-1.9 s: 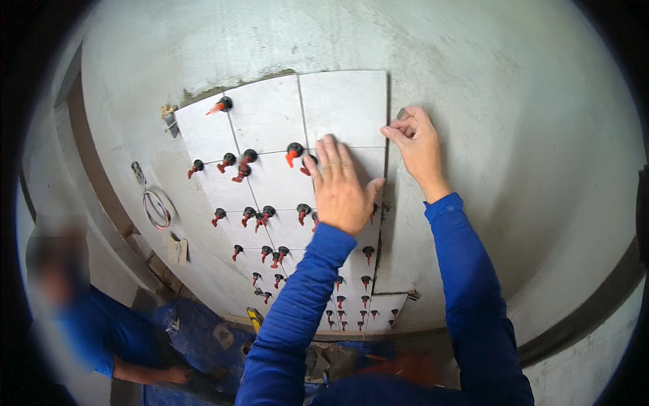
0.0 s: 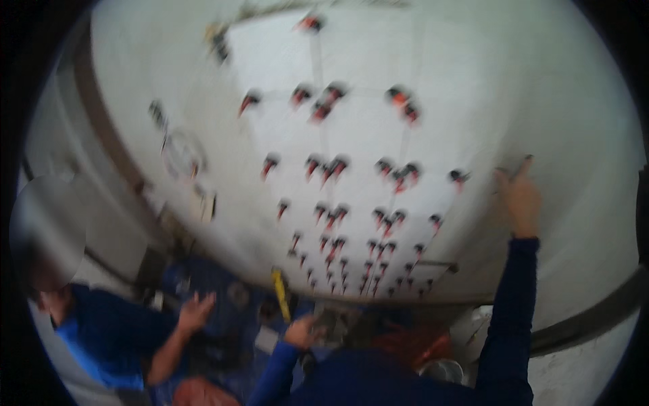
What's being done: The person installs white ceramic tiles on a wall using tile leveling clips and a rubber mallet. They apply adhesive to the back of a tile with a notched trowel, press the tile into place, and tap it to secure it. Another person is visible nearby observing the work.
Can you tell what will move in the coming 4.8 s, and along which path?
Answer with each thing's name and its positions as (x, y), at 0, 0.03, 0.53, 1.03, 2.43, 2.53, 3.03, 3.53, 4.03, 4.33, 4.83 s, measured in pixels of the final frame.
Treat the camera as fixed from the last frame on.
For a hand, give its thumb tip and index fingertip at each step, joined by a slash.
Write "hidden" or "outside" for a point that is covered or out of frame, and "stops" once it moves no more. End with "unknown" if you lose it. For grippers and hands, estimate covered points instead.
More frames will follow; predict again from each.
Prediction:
black and orange tile leveling clip: hidden hidden hidden hidden hidden hidden hidden hidden (281, 315) (282, 335) (291, 324)
left hand: (323, 331)/(316, 320) (324, 331)/(318, 320) (356, 305)/(360, 304) (325, 282)/(341, 272) (291, 350)/(294, 350) (296, 348)/(296, 347) (293, 350)/(296, 349) (282, 346)/(285, 345) (280, 346)/(283, 344) (275, 345)/(282, 342) (275, 324)/(276, 320)
right hand: (504, 173)/(525, 164) (499, 180)/(516, 166) (358, 316)/(358, 310) (338, 322)/(330, 305) (372, 340)/(378, 340) (347, 341)/(352, 340) (277, 318)/(277, 317) (270, 319)/(271, 313) (280, 315)/(283, 311) (285, 336)/(284, 333) (297, 321)/(293, 314)

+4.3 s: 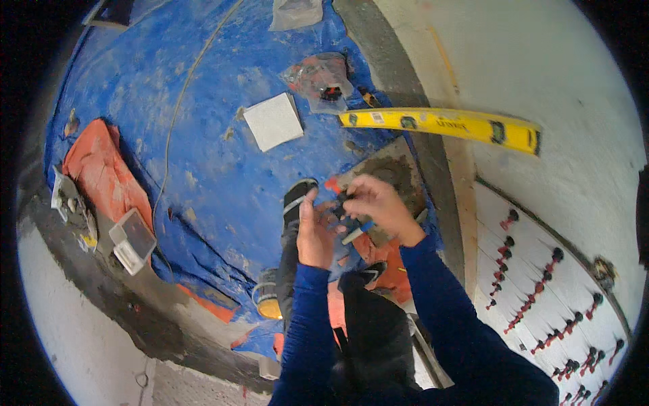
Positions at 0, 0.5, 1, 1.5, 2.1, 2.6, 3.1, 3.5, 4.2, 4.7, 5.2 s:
black and orange tile leveling clip: (340, 195) outside hidden hidden hidden hidden hidden hidden hidden hidden hidden
left hand: (307, 205)/(321, 196) (475, 382)/(486, 370) unknown
right hand: (348, 205)/(347, 192) (494, 386)/(507, 376) outside unknown

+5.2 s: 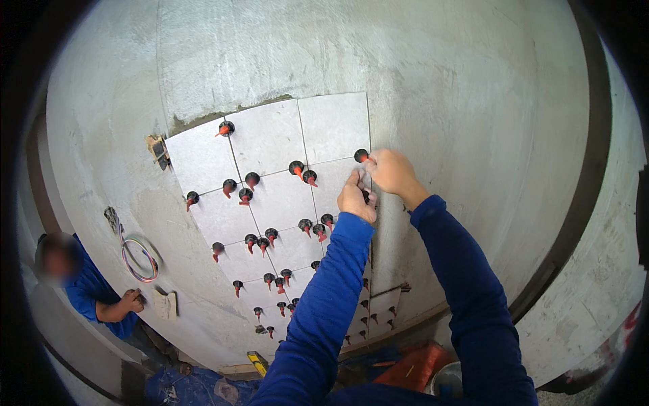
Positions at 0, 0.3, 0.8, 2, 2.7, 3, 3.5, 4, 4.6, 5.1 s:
black and orange tile leveling clip: hidden hidden hidden (350, 258) (354, 239) (341, 180) (332, 167) (326, 165) stops
left hand: (348, 171)/(361, 171) (360, 155)/(365, 159) (346, 219)/(338, 202) (350, 270)/(345, 258) (331, 247)/(326, 235) (305, 197)/(294, 195) (316, 124)/(299, 93) (316, 120)/(300, 90) (316, 116)/(298, 88) (320, 132)/(305, 129)
right hand: (369, 161)/(375, 167) (368, 162)/(375, 165) (358, 230)/(360, 224) (365, 266)/(366, 265) (365, 249)/(365, 255) (353, 191)/(356, 189) (343, 177)/(347, 176) (342, 177)/(339, 173) (329, 164)/(339, 179) (330, 165)/(339, 178)

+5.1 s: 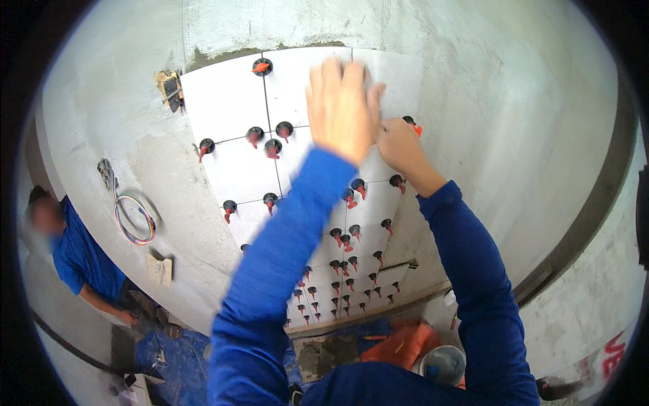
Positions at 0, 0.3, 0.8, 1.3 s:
left hand: (376, 88)/(360, 81) (369, 161)/(382, 158) (383, 156)/(384, 147) (355, 126)/(362, 114)

